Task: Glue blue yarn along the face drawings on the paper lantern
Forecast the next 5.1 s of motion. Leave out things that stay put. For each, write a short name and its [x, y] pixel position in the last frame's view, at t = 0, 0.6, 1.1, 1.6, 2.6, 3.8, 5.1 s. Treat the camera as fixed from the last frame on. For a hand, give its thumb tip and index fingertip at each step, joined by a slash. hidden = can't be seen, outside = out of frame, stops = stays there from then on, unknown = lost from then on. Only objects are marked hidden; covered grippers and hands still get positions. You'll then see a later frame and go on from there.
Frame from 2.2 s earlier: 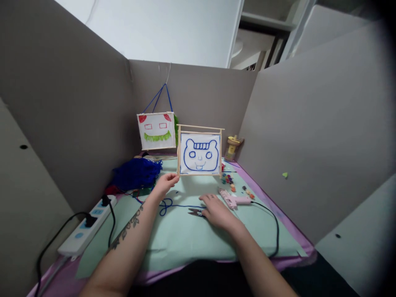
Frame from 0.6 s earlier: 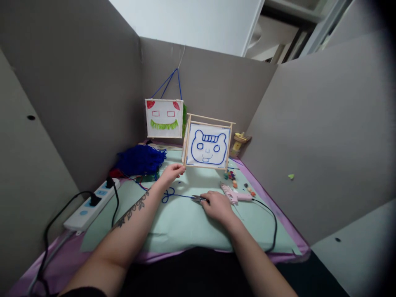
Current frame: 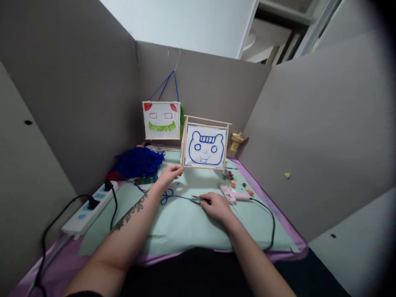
dark blue thread snips: [202, 200] [200, 202] [209, 195] [209, 198] [213, 201] stops
pink hot glue gun: [231, 195] [231, 195] [231, 195] [231, 195] [229, 192] [219, 167] [218, 167]
right hand: [204, 202]/[200, 198] [201, 203]/[197, 201] [208, 197]/[207, 194] [211, 203]/[210, 200] [236, 197]/[229, 185] [210, 172]/[209, 174] [209, 172]/[208, 174]

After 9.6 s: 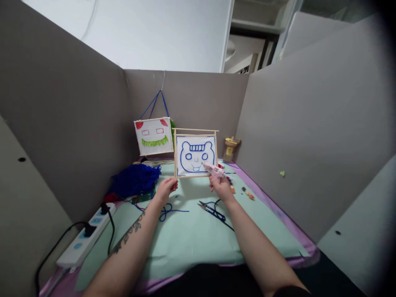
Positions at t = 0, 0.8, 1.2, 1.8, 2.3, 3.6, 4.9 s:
pink hot glue gun: [216, 172] [234, 204] [238, 204] stops
short piece of blue yarn: [210, 202] [210, 202] [207, 191] [202, 174] stops
left hand: [177, 179]/[177, 183] [179, 180]/[179, 183] [180, 180]/[178, 184] [186, 187]/[185, 192] [187, 187]/[186, 191] [187, 187]/[186, 191] [185, 185]/[183, 189]
right hand: [210, 177]/[210, 179] [247, 211]/[237, 198] [209, 202]/[207, 203] [207, 174]/[206, 176] [204, 172]/[203, 174] [205, 173]/[201, 172] unknown

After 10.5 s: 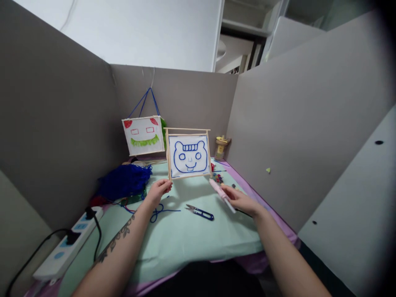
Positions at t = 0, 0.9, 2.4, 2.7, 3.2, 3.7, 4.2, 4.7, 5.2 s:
pink hot glue gun: [222, 193] [211, 175] stops
right hand: [222, 200]/[216, 190] [208, 176]/[207, 179] stops

